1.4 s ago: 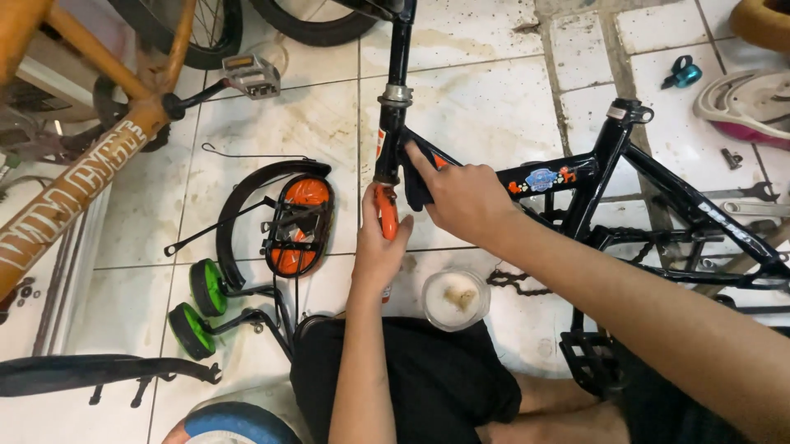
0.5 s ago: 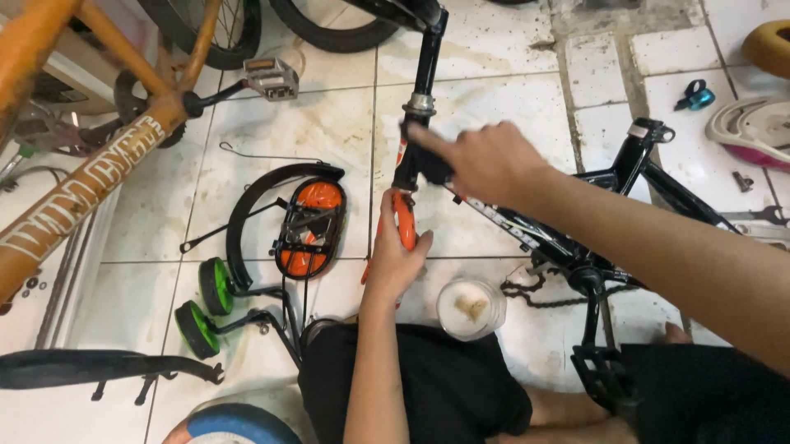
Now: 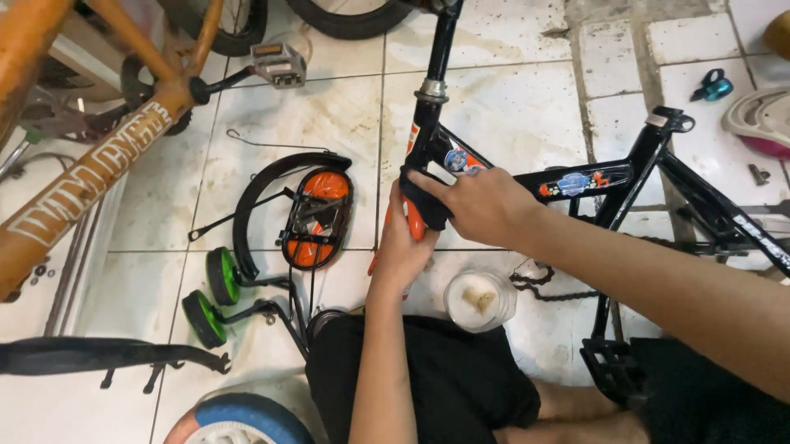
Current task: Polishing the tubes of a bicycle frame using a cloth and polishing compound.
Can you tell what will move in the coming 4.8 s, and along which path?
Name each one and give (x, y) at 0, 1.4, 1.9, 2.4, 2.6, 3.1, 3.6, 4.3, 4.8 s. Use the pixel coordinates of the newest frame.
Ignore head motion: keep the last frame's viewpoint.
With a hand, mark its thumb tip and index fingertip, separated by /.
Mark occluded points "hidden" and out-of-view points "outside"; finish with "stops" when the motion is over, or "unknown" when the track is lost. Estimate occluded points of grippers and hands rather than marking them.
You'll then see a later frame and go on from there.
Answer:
dark navy polishing cloth: (425, 200) (440, 214) (441, 226) (430, 224) (429, 256) (440, 256) (413, 274) (414, 274) (424, 245)
left hand: (432, 231)/(400, 181) (380, 209)/(405, 215) (370, 198)/(402, 217) (368, 202)/(401, 218) (372, 201)/(406, 214) (399, 192)/(426, 218) (390, 200)/(418, 217) (398, 200)/(411, 221) (364, 194)/(408, 207)
right hand: (457, 213)/(419, 172) (459, 238)/(429, 190) (453, 255)/(426, 213) (457, 238)/(414, 206) (457, 252)/(409, 249) (469, 253)/(420, 255) (433, 275)/(402, 276) (430, 285)/(398, 283) (453, 260)/(407, 228)

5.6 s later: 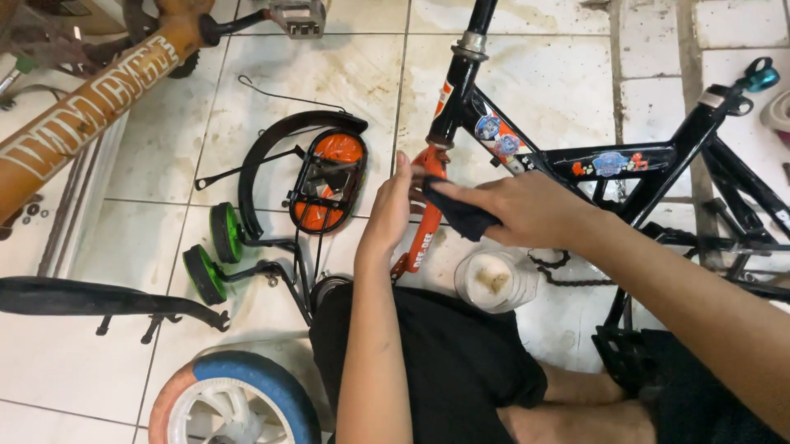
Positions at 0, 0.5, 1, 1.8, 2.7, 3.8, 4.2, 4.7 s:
dark navy polishing cloth: (459, 211) (465, 155) (483, 112) (510, 56) (516, 5) (513, 16) (451, 8) outside
black child's bicycle frame with orange fork: (596, 170) (604, 165) (582, 190) (593, 166) (594, 168) (596, 169) (586, 208) (624, 158)
left hand: (397, 155)/(428, 174) (418, 158)/(432, 177) (450, 210)/(432, 185) (446, 198)/(425, 143) (433, 205)/(439, 146) stops
right hand: (492, 228)/(446, 187) (497, 187)/(460, 130) (516, 137)/(474, 81) (545, 76)/(501, 24) (534, 43)/outside (534, 46)/outside (439, 54)/outside (447, 29)/outside

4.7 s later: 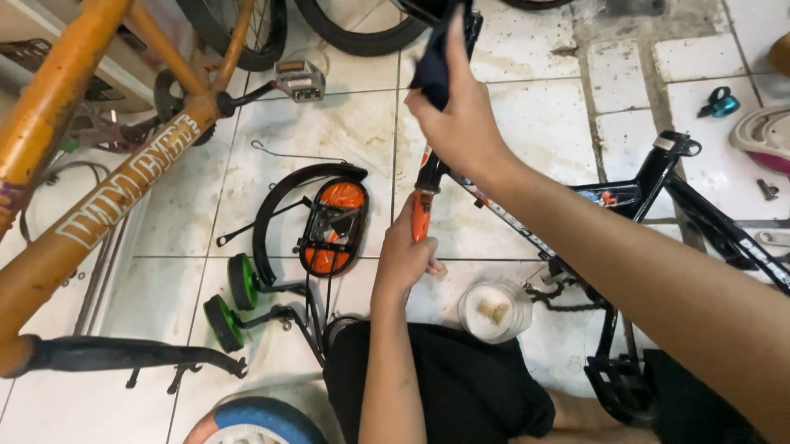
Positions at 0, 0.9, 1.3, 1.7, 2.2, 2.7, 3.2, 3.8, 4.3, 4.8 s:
dark navy polishing cloth: (433, 64) (400, 40) (365, 49) (444, 72) (475, 145) (502, 189) (570, 225) (637, 236) (642, 285) (632, 275)
black child's bicycle frame with orange fork: (595, 200) (594, 203) (590, 199) (591, 205) (571, 245) (589, 203) (594, 205) (568, 208) (562, 202) (558, 198)
left hand: (425, 251)/(421, 194) (426, 254)/(421, 197) (424, 253)/(418, 197) (430, 256)/(425, 198) (434, 252)/(424, 203) (436, 252)/(424, 200) (443, 251)/(427, 201) (440, 246)/(423, 202) (439, 242)/(420, 198) (434, 237)/(423, 189)
right hand: (419, 100)/(460, 6) (395, 77)/outside (376, 91)/outside (438, 116)/(471, 26) (481, 183)/(475, 117) (505, 227)/(499, 171) (573, 262)/(578, 202) (634, 261)/(658, 204) (676, 305)/(635, 259) (650, 296)/(617, 248)

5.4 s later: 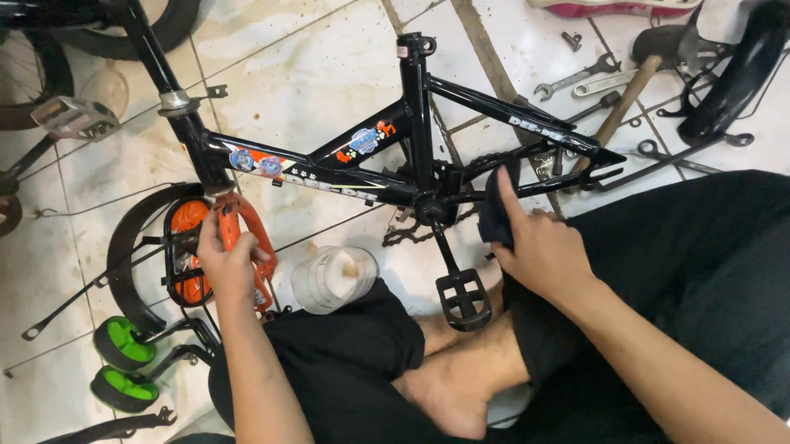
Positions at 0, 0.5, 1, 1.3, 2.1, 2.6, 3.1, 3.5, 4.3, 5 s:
dark navy polishing cloth: (495, 210) (512, 210) (483, 216) (457, 233) (462, 220) (465, 215) (470, 223) (462, 224) (464, 220) (453, 215)
black child's bicycle frame with orange fork: (352, 153) (346, 153) (345, 155) (345, 149) (360, 146) (362, 146) stops
left hand: (245, 225)/(219, 194) (249, 218)/(213, 204) (249, 222)/(219, 208) (248, 219)/(219, 205) (251, 217)/(219, 201) (254, 218)/(220, 201) (250, 221)/(220, 206) (253, 228)/(222, 212) (253, 227)/(226, 210) (253, 222)/(226, 204)
right hand: (489, 237)/(484, 168) (500, 244)/(526, 184) (482, 252)/(494, 182) (467, 268)/(455, 208) (471, 251)/(455, 187) (471, 241)/(453, 191) (468, 235)/(456, 203) (461, 247)/(450, 197) (469, 253)/(458, 199) (455, 245)/(450, 193)

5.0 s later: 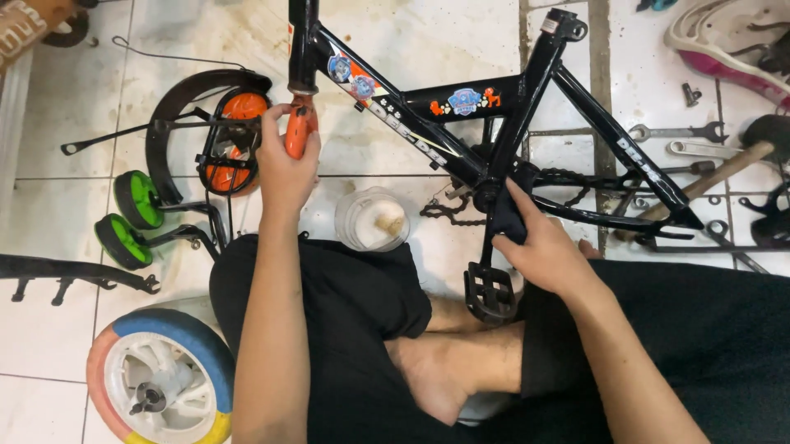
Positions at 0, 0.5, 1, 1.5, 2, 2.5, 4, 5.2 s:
dark navy polishing cloth: (507, 210) (510, 212) (514, 211) (531, 212) (525, 220) (526, 218) (561, 216) (587, 227)
black child's bicycle frame with orange fork: (451, 110) (450, 109) (451, 107) (450, 110) (440, 107) (438, 107) (435, 104) (432, 108)
right hand: (498, 239)/(512, 187) (504, 244)/(510, 181) (506, 241)/(512, 189) (527, 245)/(533, 186) (521, 252)/(561, 185) (520, 240)/(526, 179) (551, 238)/(569, 195) (561, 231)/(638, 224)

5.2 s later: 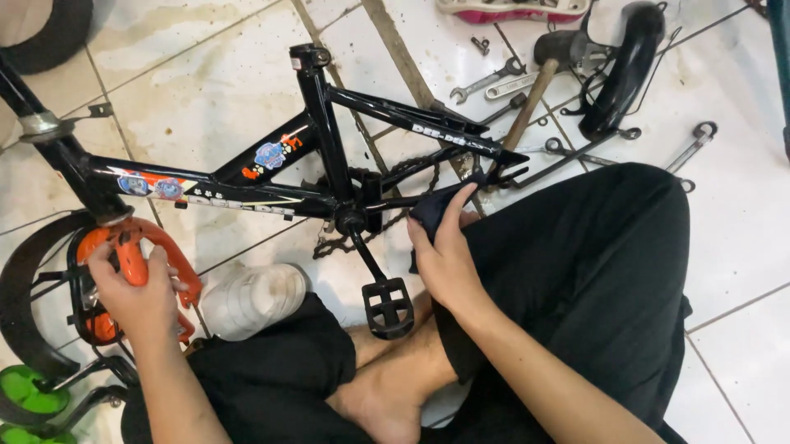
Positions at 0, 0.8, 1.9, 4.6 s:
dark navy polishing cloth: (434, 210) (480, 197) (447, 173) (312, 127)
black child's bicycle frame with orange fork: (260, 165) (255, 166) (241, 170) (235, 190)
right hand: (413, 226)/(475, 185) (478, 182)/(465, 181) (425, 191)/(467, 122) (320, 135)/(284, 96)

